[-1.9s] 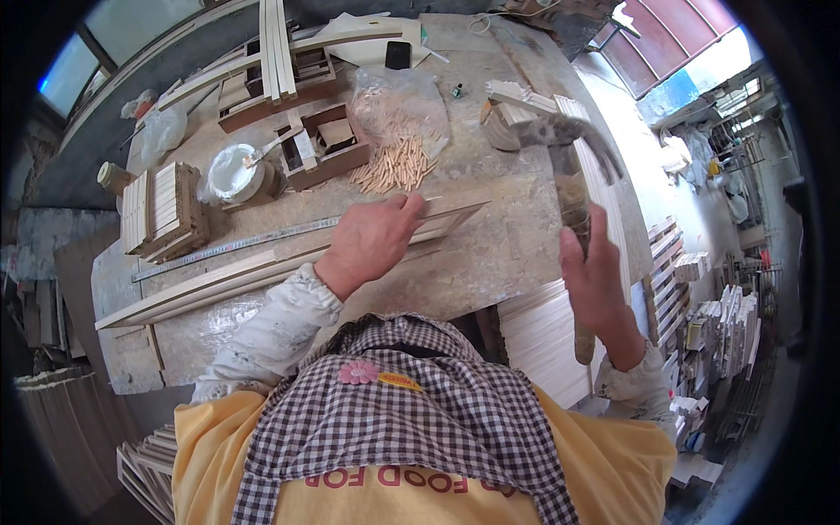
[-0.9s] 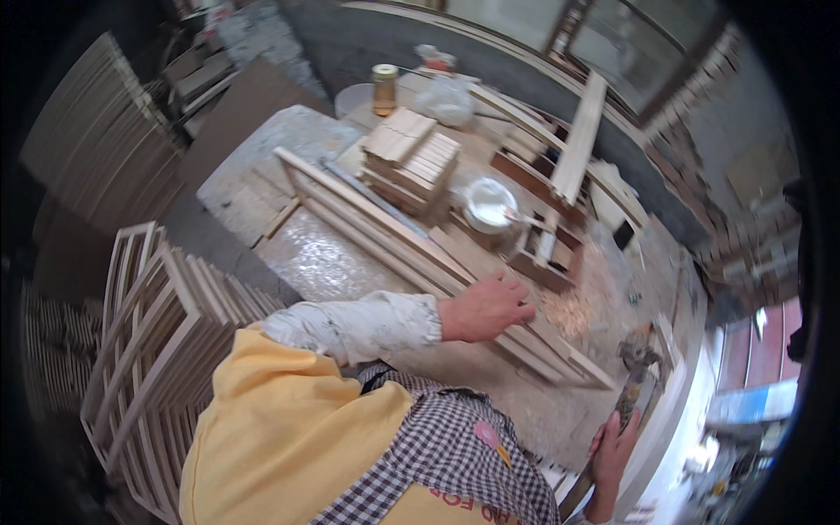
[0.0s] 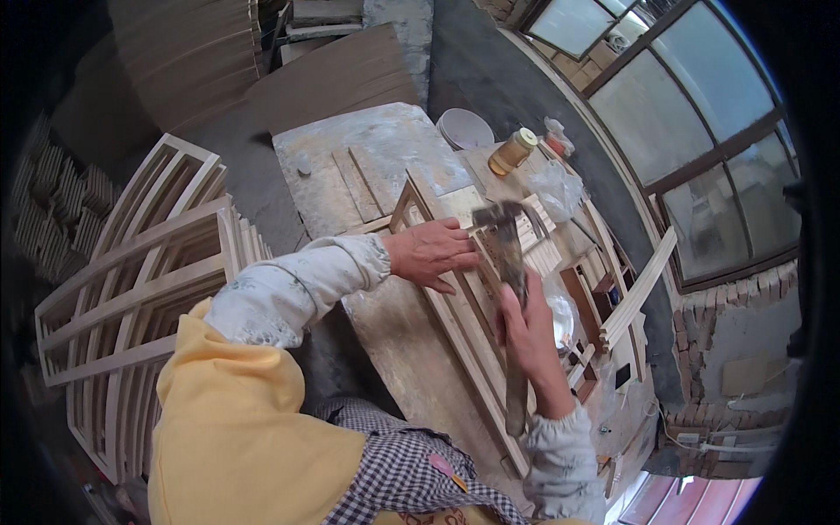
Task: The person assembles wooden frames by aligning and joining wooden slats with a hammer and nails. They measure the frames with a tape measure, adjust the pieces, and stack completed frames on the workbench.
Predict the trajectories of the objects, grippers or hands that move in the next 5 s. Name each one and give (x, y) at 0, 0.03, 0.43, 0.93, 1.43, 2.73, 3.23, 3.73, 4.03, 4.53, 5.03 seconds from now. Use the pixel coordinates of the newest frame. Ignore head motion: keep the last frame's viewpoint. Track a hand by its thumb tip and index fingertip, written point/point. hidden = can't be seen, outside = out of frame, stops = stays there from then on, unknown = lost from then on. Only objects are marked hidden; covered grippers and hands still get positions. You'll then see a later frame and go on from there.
claw hammer: (513, 278) (502, 262) (452, 197) (465, 198) (574, 392) outside stops
wooden frame with three long rails: (466, 315) (463, 313) (460, 312) (457, 308) (478, 319) (456, 424) (443, 405) (441, 399) (436, 395) (428, 403) (430, 405)
thin flat wooden strip: (459, 234) (458, 232) (448, 216) (454, 218) (487, 261) (420, 409) (456, 376) stops
left hand: (456, 276)/(468, 263) (457, 272)/(468, 262) (461, 262)/(476, 257) (465, 259)/(479, 254) (457, 268)/(467, 255) (427, 438)/(435, 417) (371, 332)/(383, 310) (318, 314)/(334, 290) (316, 308)/(331, 292) (374, 349)/(386, 336) (436, 426)/(459, 418)
right hand: (505, 299)/(513, 279) (496, 278)/(506, 255) (462, 208)/(479, 187) (459, 203)/(479, 190) (548, 377)/(558, 355) outside (510, 504)/(506, 508) (512, 506)/(510, 510) (511, 506)/(507, 511) (510, 517)/(502, 520) (523, 516)/(520, 514)

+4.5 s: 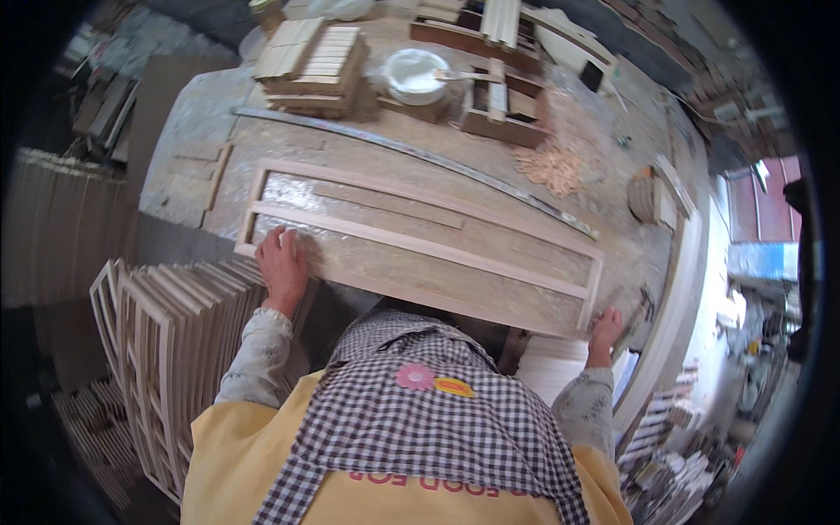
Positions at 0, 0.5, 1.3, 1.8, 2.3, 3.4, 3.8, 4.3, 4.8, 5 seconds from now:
tape measure strip: (427, 156) (427, 156) (418, 157) (404, 245) (402, 245) (403, 285) (404, 260) (402, 259) (424, 245) (397, 180)
left hand: (301, 249)/(297, 231) (415, 266)/(425, 241) (412, 230)/(408, 210) (325, 187)/(331, 192) (330, 189)/(328, 205) (305, 179)/(305, 199) (303, 176)/(299, 195) (300, 176)/(296, 193) (369, 247)/(379, 232) (414, 260)/(428, 237)
right hand: (611, 307)/(605, 315) (618, 299)/(614, 298) (524, 213)/(532, 199) (536, 339)/(538, 341) (478, 319)/(477, 319) (494, 344)/(501, 335) (567, 356)/(575, 348) (567, 352)/(566, 349) (586, 326)/(587, 319) (576, 255)/(579, 242)

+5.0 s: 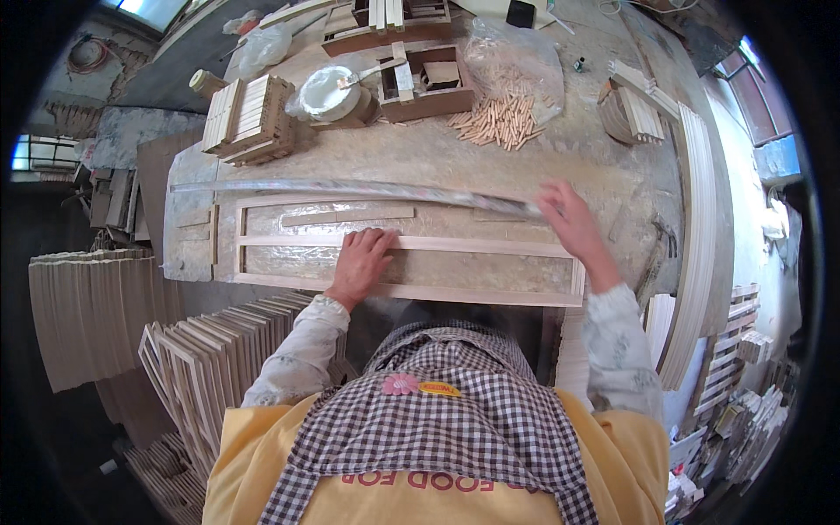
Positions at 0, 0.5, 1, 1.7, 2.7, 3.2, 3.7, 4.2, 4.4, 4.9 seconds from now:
claw hammer: (652, 265) (652, 265) (652, 265) (652, 265) (652, 265) (652, 265) (622, 310) (639, 314) (623, 320) (579, 324)
wooden frame with three long rails: (407, 243) (406, 89) (303, 186) (401, 236) (423, 233) (436, 232) stops
tape measure strip: (367, 189) (351, 163) stops
left hand: (388, 260)/(392, 234) (329, 157)/(330, 144) (254, 198)/(266, 169) (320, 287)/(330, 287) (494, 306)/(509, 274) (528, 297)/(536, 278) (534, 296)/(540, 276) stops
right hand: (545, 204)/(547, 188) (583, 278)/(588, 253) (439, 243)/(447, 208) (468, 250)/(471, 228) (571, 307)/(579, 291) (615, 315)/(639, 307) (589, 340)/(589, 343) (622, 323)/(620, 317) (604, 326)/(608, 316) (570, 339)/(583, 324)

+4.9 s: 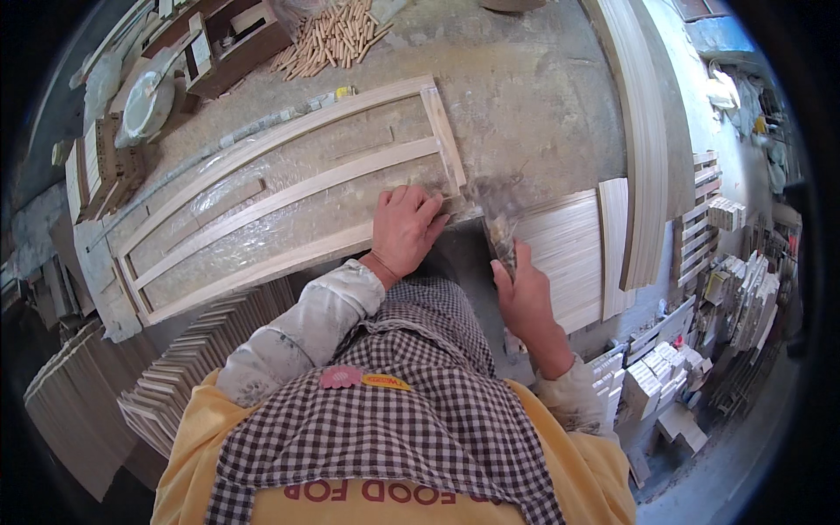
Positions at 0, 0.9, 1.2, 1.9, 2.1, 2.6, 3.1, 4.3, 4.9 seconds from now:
claw hammer: (503, 247) (559, 156) (567, 164) (563, 159) (560, 165) (548, 167) (602, 154) (585, 154) (554, 169)
wooden frame with three long rails: (289, 197) (289, 197) (279, 200) (271, 208) (270, 213) (231, 186) (224, 191) (214, 192) (248, 244)
left hand: (442, 223)/(441, 204) (330, 227)/(321, 200) (311, 239)/(311, 216) (302, 273)/(289, 255) (266, 281)/(256, 260) (387, 123)/(385, 88) (464, 97)/(446, 83) (411, 119)/(415, 70) (272, 294)/(256, 256)
right hand: (498, 266)/(510, 242) (553, 146)/(565, 146) (463, 191)/(477, 197) (559, 176)/(578, 171) (548, 213)/(562, 208) (546, 145)/(538, 150) (593, 197)/(600, 178) (576, 152)/(573, 157) (484, 177)/(475, 190)

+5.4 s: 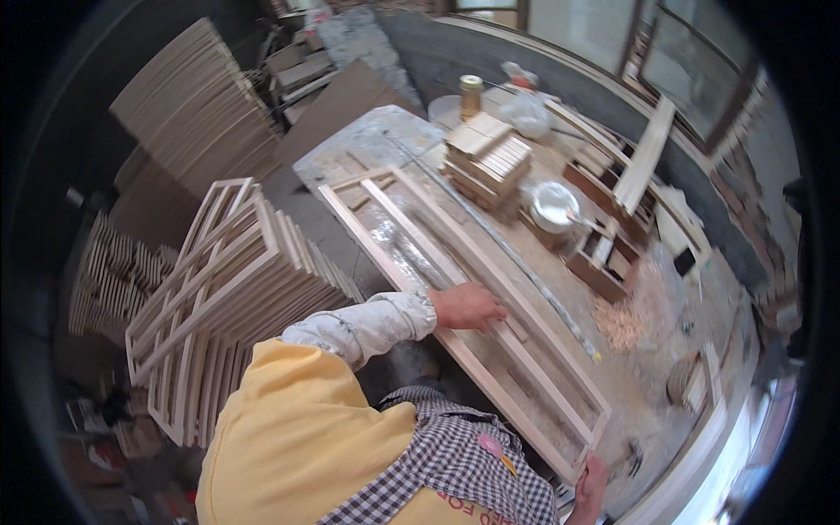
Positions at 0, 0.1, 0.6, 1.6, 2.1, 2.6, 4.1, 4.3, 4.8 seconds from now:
wooden frame with three long rails: (479, 299) (465, 290) (210, 239) (213, 236) hidden hidden hidden hidden hidden
long wooden slat: hidden hidden hidden hidden hidden (635, 489) (694, 465) (693, 467) (650, 455)
long wooden slat: hidden hidden hidden hidden hidden (637, 494) (692, 475) (690, 478) (649, 463)
left hand: (483, 332)/(496, 318) (474, 320)/(488, 304) (215, 253)/(208, 244) (176, 252)/(166, 242) (450, 315)/(466, 285) (505, 392)/(536, 374) (708, 452)/(698, 476) (708, 453)/(695, 478) (630, 468)/(634, 462)
right hand: (590, 452)/(586, 454) (594, 435)/(591, 440) (534, 311)/(541, 303) (493, 340)/(494, 332) (556, 439)/(563, 432) outside (550, 513)/(551, 503) (550, 511)/(551, 503) (607, 492)/(608, 484)

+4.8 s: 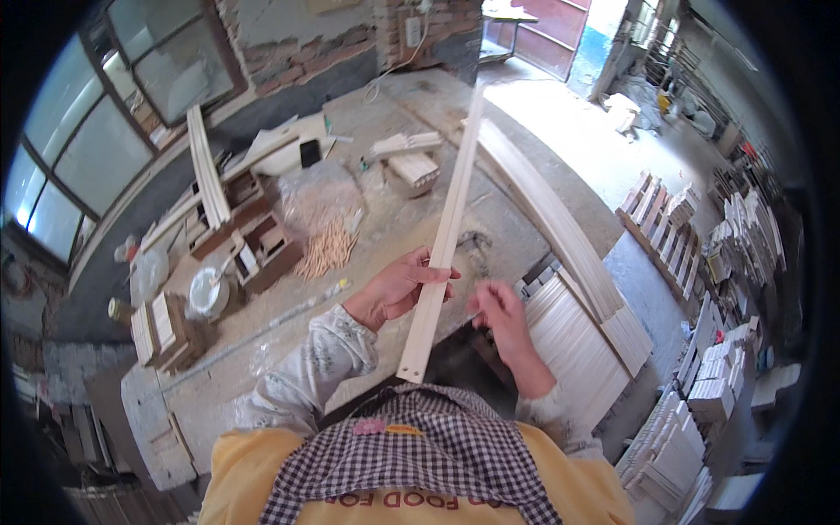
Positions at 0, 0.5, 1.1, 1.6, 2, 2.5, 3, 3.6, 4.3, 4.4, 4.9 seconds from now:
claw hammer: (479, 266) (479, 266) (479, 266) (479, 266) (479, 266) (479, 266) (491, 273) (478, 194) (494, 231) stops
long wooden slat: (441, 243) (391, 290) (319, 398) (326, 397) (335, 393) (322, 352) (331, 346) (360, 321) (353, 323) stops
long wooden slat: (451, 244) (496, 253) (315, 369) (329, 383) (330, 386) (320, 346) (328, 339) (358, 314) (347, 317) stops
long wooden slat: (199, 168) (199, 168) (199, 168) (199, 168) (199, 168) (199, 168) (199, 168) (199, 168) (199, 168) (195, 177) (182, 170)
left hand: (445, 271)/(448, 260) (323, 374)/(325, 347) (291, 433)/(288, 413) (338, 404)/(325, 376) (330, 405)/(323, 384) (312, 369)/(306, 352) (309, 369)/(304, 350) (338, 349)/(333, 323) (224, 238)/(207, 236) (214, 231)/(203, 240) (190, 223)/(200, 236)
right hand: (479, 291)/(475, 286) (478, 260)/(480, 253) (387, 359)/(380, 346) (374, 364)/(363, 354) (388, 367)/(373, 346) (405, 360)/(404, 334) (499, 295)/(518, 280) (482, 202)/(492, 179) (440, 170)/(438, 158) (440, 167)/(438, 162) (447, 146)/(445, 143)

